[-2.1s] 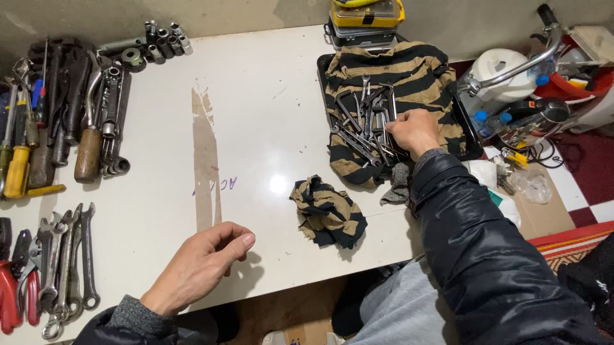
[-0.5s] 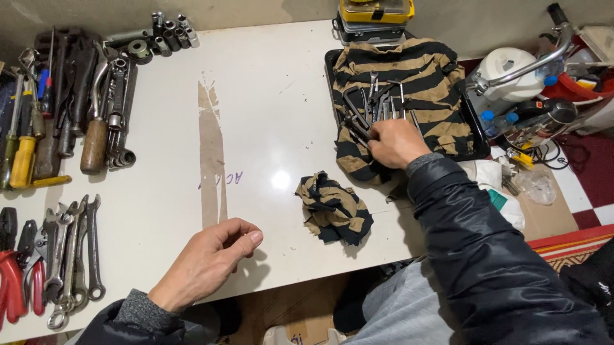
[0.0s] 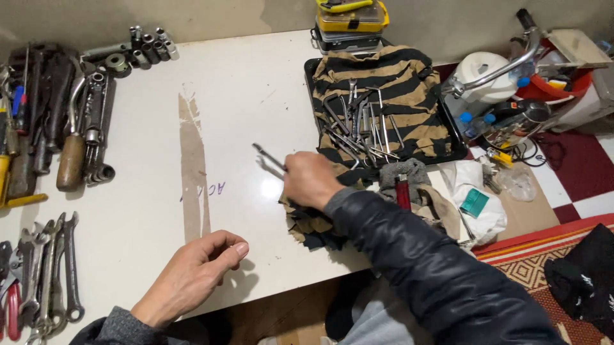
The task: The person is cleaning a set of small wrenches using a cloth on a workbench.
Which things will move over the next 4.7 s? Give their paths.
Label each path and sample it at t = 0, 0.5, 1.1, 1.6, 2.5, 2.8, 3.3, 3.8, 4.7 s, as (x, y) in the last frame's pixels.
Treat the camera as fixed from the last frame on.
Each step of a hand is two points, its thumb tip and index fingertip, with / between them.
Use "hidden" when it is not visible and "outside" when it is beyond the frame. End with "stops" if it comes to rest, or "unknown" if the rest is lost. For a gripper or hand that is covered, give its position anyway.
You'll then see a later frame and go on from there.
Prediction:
right hand: (290, 177)/(289, 179) (281, 164)/(287, 162) (350, 133)/(348, 147) (364, 113)/(365, 124) (322, 144)/(331, 145) (361, 156)/(373, 153) (392, 130)/(406, 134) (362, 136)/(372, 132) (359, 136)/(380, 140)

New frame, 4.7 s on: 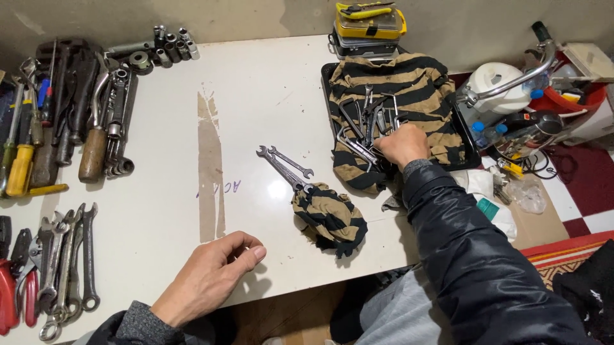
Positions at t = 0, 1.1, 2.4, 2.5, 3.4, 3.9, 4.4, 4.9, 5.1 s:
right hand: (373, 141)/(394, 146) (340, 151)/(336, 145) (367, 113)/(372, 112) (370, 116)/(373, 113) (371, 136)/(385, 135) (390, 136)/(407, 130) (376, 128)/(390, 129) (369, 131)/(386, 137) (373, 131)/(387, 134)

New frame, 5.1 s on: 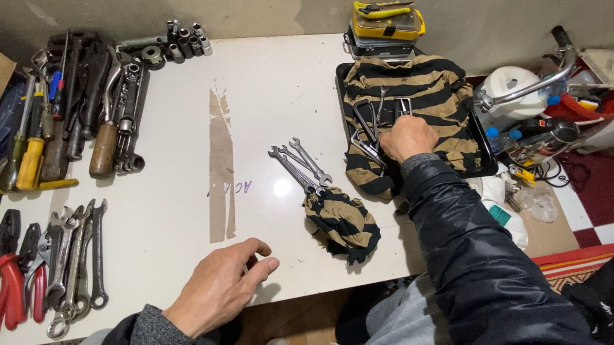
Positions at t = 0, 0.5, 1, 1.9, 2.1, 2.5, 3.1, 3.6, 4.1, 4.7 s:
bunch of small dark wrenches: (396, 115) (408, 111) (388, 96) (378, 103) (379, 103) (393, 96) (409, 85) (307, 154) (306, 163) (306, 163)
left hand: (275, 260)/(269, 260) (273, 262)/(267, 259) (272, 263)/(265, 259) (273, 266)/(263, 257) (271, 266)/(262, 258) (271, 268)/(262, 256) (272, 269)/(263, 256) (273, 273)/(264, 261) stops
right hand: (387, 134)/(401, 137) (411, 125)/(413, 128) (391, 111)/(398, 107) (377, 113)/(395, 112) (383, 114)/(395, 115) (392, 103)/(396, 108) (408, 94)/(410, 85) (327, 165)/(323, 169) (374, 147)/(374, 147) (383, 161)/(390, 165)

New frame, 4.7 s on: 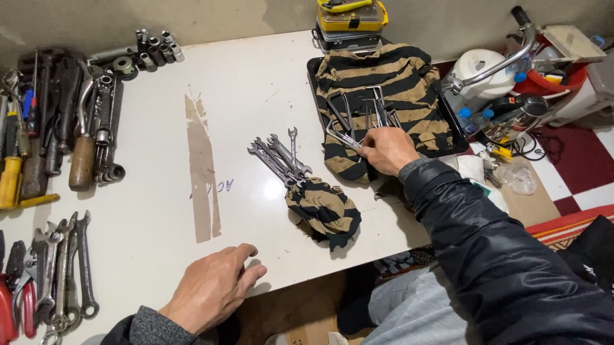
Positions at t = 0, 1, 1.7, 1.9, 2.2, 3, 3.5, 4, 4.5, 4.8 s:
tiny silver wrench: hidden (305, 156) (305, 156) (305, 156) (305, 156) (303, 156) (301, 156) (293, 155) (270, 178) (255, 192)
left hand: (262, 267)/(253, 256) (262, 269)/(252, 258) (260, 271)/(251, 257) (261, 271)/(250, 257) (259, 271)/(250, 256) (259, 268)/(248, 264) (260, 267)/(246, 264) (264, 264)/(250, 265) (239, 206)/(243, 199) (263, 215)/(269, 195)
right hand: (358, 148)/(366, 151) (319, 149)/(328, 153) (376, 148)/(384, 146) (357, 149)/(371, 142) (353, 154)/(365, 152) (304, 172)/(319, 170) (316, 168)/(316, 167) (298, 159)/(300, 164) (261, 183)/(263, 182) (258, 204)/(258, 201)

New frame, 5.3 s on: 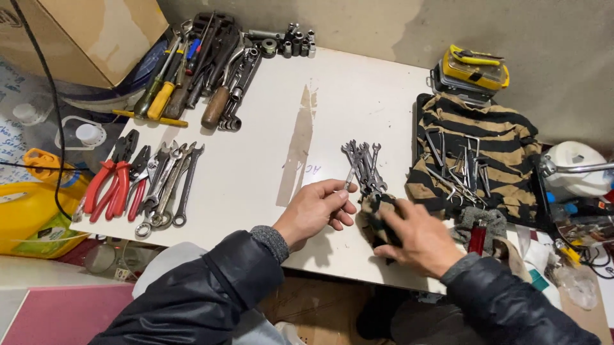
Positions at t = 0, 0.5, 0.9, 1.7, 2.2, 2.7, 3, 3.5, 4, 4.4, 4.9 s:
crumpled black and tan striped rag: (380, 222) (400, 182) (361, 184) (389, 170) (340, 195) (347, 196) (368, 175) (371, 184) (368, 185) (359, 186) (369, 183)
left hand: (345, 193)/(354, 188) (342, 187)/(348, 188) (346, 195)/(353, 209) (337, 193)/(339, 215) (327, 190)/(342, 190) (329, 186)/(345, 191) (339, 191)/(350, 186) (344, 187)/(353, 185) (345, 188)/(355, 187) (347, 192)/(357, 192) (348, 191)/(361, 188)
right hand: (374, 250)/(382, 211) (400, 189)/(395, 167) (369, 179)/(362, 163) (383, 152)/(378, 142) (340, 191)/(338, 179) (343, 188)/(339, 169) (371, 163)/(369, 153) (382, 174)/(374, 163) (377, 173)/(374, 167) (362, 175)/(358, 162) (369, 180)/(369, 161)

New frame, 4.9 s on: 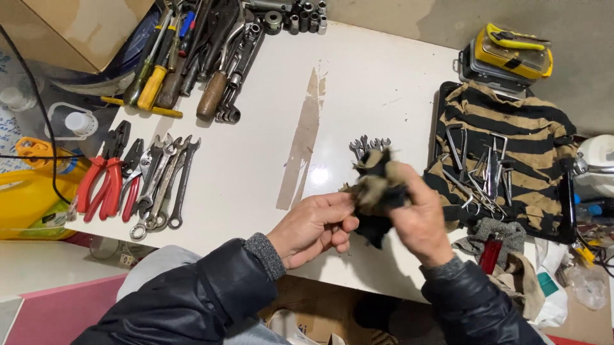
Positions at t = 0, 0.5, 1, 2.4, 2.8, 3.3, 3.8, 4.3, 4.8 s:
crumpled black and tan striped rag: (377, 194) (394, 194) (395, 197) (386, 184) (381, 196) (363, 205) stops
tiny silver wrench: (363, 196) (366, 196) (371, 199) (351, 191) (354, 194) (354, 199) (354, 204) (354, 209) hidden
left hand: (353, 207)/(367, 200) (355, 208)/(370, 208) (359, 211)/(373, 215) (343, 200)/(351, 209) (345, 203)/(356, 211) (348, 209)/(357, 225) (345, 204)/(354, 222) (353, 215)/(361, 221) (343, 213)/(352, 217)
right hand: (377, 195)/(378, 174) (400, 171)/(399, 157) (395, 174)/(400, 157) (393, 183)/(401, 159) (385, 187)/(383, 173) (370, 202)/(364, 189) (363, 198)/(361, 187) (365, 197)/(361, 182) (366, 208)/(360, 194)

